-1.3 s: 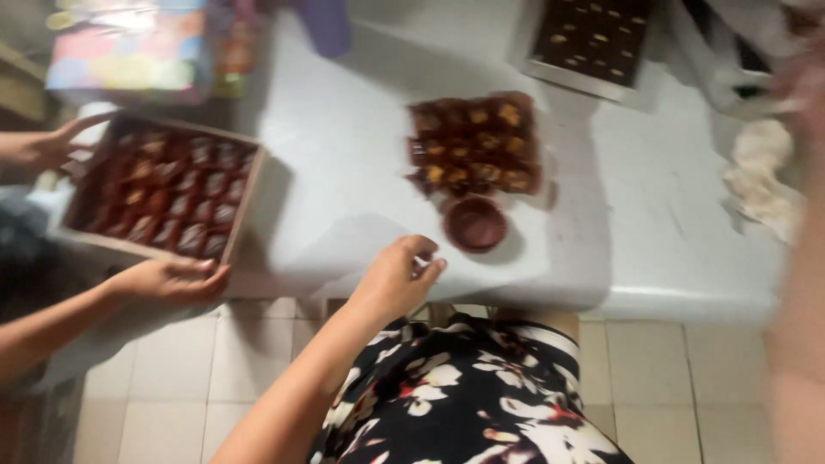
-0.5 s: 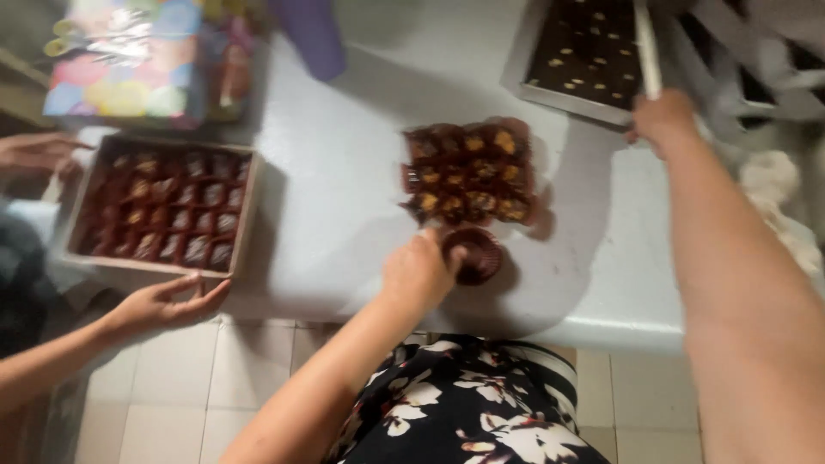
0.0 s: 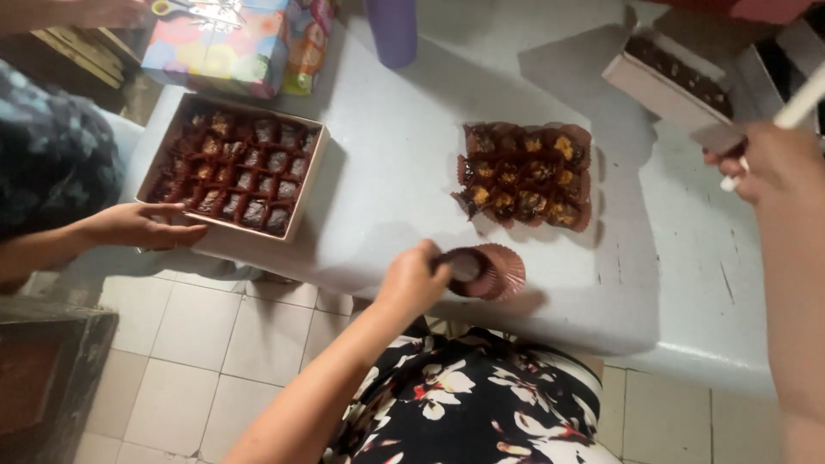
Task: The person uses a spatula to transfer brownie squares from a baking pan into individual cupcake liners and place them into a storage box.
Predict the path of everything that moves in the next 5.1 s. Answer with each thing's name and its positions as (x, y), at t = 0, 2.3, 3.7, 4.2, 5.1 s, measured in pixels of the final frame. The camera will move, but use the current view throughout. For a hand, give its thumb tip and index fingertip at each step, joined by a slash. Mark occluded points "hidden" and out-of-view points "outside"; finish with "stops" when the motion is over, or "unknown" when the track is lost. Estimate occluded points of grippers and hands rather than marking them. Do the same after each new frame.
metal baking pan of brownies: (677, 88) (699, 271) (672, 278) stops
white plastic spatula: (793, 113) hidden (799, 327) outside (726, 285)
stack of brown cupcake liners: (490, 272) (502, 279) (380, 208) (380, 202) (417, 201)
single brown cupcake liner: hidden hidden hidden (350, 190) (600, 313)
left hand: (442, 269)/(438, 261) (305, 188)/(247, 132) (361, 202)/(355, 191) (342, 190)/(349, 183) (609, 292)/(611, 298)
right hand: (741, 136)/(725, 142) (753, 358)/(750, 346) (781, 381)/(802, 346) (788, 386)/outside (700, 306)/(720, 281)

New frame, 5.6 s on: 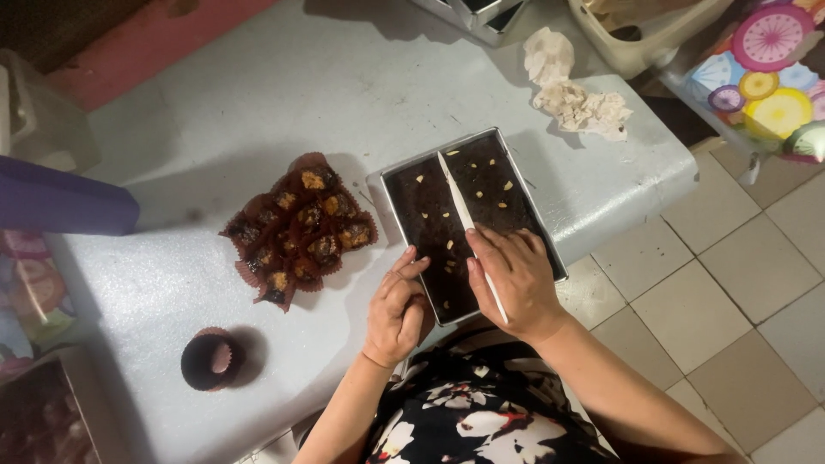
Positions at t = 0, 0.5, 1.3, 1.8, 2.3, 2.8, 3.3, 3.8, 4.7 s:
white plastic spatula: (470, 232) (464, 226) (474, 227) (448, 239) (437, 242) (510, 213) (513, 217) (514, 205) (598, 218)
single brown cupcake liner: (424, 318) (424, 317) (423, 314) (424, 317) (425, 314) (426, 314) (428, 318) (427, 318) (441, 304)
left hand: (416, 299)/(425, 300) (416, 296)/(425, 296) (414, 293)/(424, 291) (416, 292)/(424, 292) (415, 293)/(426, 290) (416, 292)/(425, 291) (417, 294)/(426, 293) (417, 292)/(425, 293) (425, 283)/(427, 273)
right hand: (466, 261)/(464, 233) (466, 258)/(458, 233) (470, 245)/(465, 230) (445, 257)/(439, 242) (436, 261)/(428, 246) (519, 227)/(511, 219) (511, 232)/(506, 221) (510, 211)/(505, 204) (626, 218)/(616, 229)

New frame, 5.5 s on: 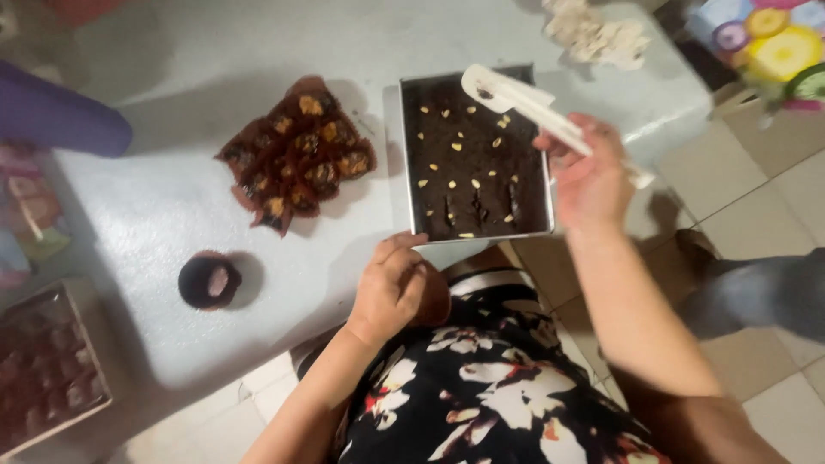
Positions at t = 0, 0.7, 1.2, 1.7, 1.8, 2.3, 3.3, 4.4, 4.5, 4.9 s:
white plastic spatula: (552, 122) (485, 152) (486, 137) (479, 58) (478, 80) (502, 152) (499, 220) (471, 165) (461, 167) (444, 171)
single brown cupcake liner: (433, 296) (448, 302) (446, 292) (431, 280) (426, 268) (422, 248) (421, 245) stops
left hand: (422, 269)/(423, 266) (442, 274)/(440, 274) (439, 268)/(438, 267) (416, 250)/(426, 250) (414, 243)/(423, 240) (419, 231)/(423, 228) (413, 230)/(420, 226) stops
right hand: (593, 124)/(583, 118) (484, 170)/(479, 157) (480, 146)/(480, 141) (472, 55)/(479, 67) (463, 80)/(467, 95) (489, 159)/(490, 155) (493, 234)/(490, 233) (470, 180)/(465, 173) (459, 178)/(454, 172) (439, 186)/(435, 180)

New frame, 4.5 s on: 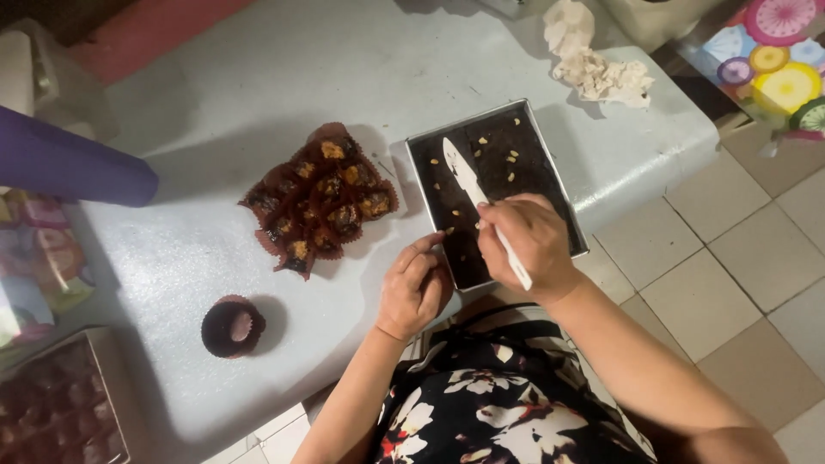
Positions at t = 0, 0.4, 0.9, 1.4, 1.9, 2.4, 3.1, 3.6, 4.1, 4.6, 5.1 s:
white plastic spatula: (485, 209) (467, 213) (477, 211) (508, 245) (500, 291) (568, 231) (536, 180) (542, 211) (567, 231) (579, 279) (612, 237)
single brown cupcake liner: (443, 281) (445, 280) (443, 286) (444, 288) (445, 289) (445, 290) (447, 295) (449, 296) (450, 294) (450, 295) (517, 331)
left hand: (436, 270)/(440, 266) (435, 272)/(440, 268) (436, 272)/(439, 264) (436, 271)/(443, 265) (435, 272)/(441, 265) (436, 272)/(440, 267) (443, 276)/(450, 273) (448, 270)/(452, 267) (446, 268)/(450, 268) (448, 268)/(451, 267) (517, 301)/(516, 297)
right hand: (483, 219)/(479, 213) (463, 227)/(459, 221) (472, 227)/(472, 222) (503, 253)/(508, 254) (497, 303)/(492, 301) (573, 241)/(570, 245) (528, 194)/(530, 189) (538, 226)/(537, 225) (562, 239)/(565, 240) (576, 291)/(573, 290) (610, 244)/(612, 244)

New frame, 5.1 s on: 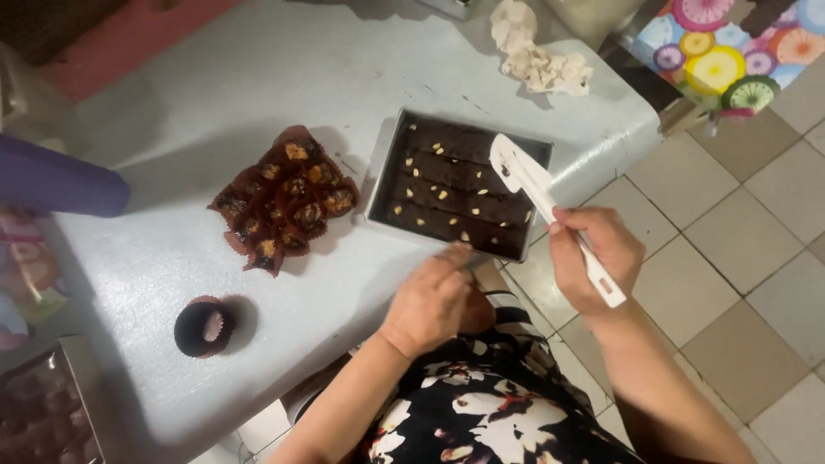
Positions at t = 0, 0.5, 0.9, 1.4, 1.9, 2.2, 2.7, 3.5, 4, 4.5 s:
white plastic spatula: (554, 215) (483, 221) (463, 219) (450, 212) (441, 194) (438, 201) (440, 202) (434, 206) stops
single brown cupcake liner: (476, 312) (430, 317) stops
left hand: (474, 284)/(473, 279) (420, 294)/(417, 291) (416, 295)/(416, 291) stops
right hand: (553, 222)/(554, 222) (484, 231)/(480, 230) (460, 234)/(459, 231) (449, 223)/(444, 224) (439, 198)/(439, 202) (438, 206)/(432, 207) (436, 216)/(439, 214) (424, 225)/(430, 218) stops

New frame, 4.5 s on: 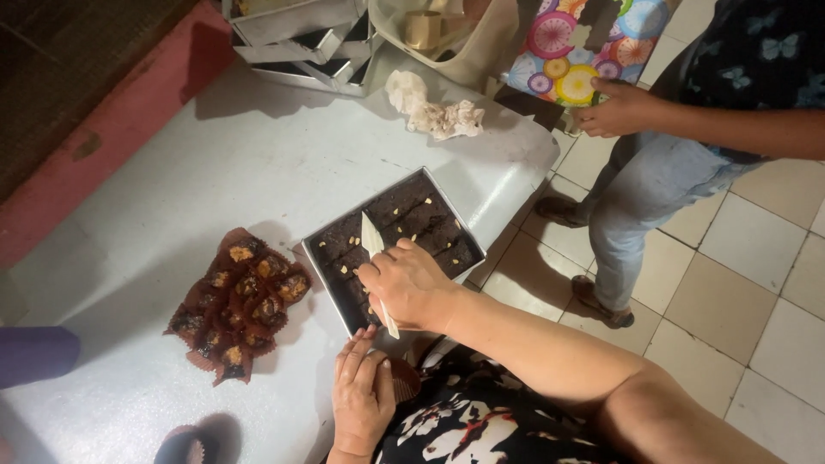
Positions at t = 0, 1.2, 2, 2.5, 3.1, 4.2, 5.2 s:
white plastic spatula: (379, 272) (424, 260) (352, 301) (368, 312) (380, 280) (411, 273) (421, 250)
single brown cupcake liner: (404, 379) (409, 383) (395, 380) (393, 383) (393, 380) (398, 372) (424, 347)
left hand: (382, 361)/(386, 356) (394, 362)/(392, 359) (377, 360)/(376, 358) (377, 362)/(376, 359) (377, 362)/(377, 358) (377, 358)/(376, 356) (410, 332)/(412, 324)
right hand: (374, 294)/(376, 284) (428, 271)/(426, 271) (350, 310)/(351, 312) (368, 325)/(369, 325) (379, 289)/(383, 291) (410, 287)/(411, 287) (416, 259)/(421, 259)

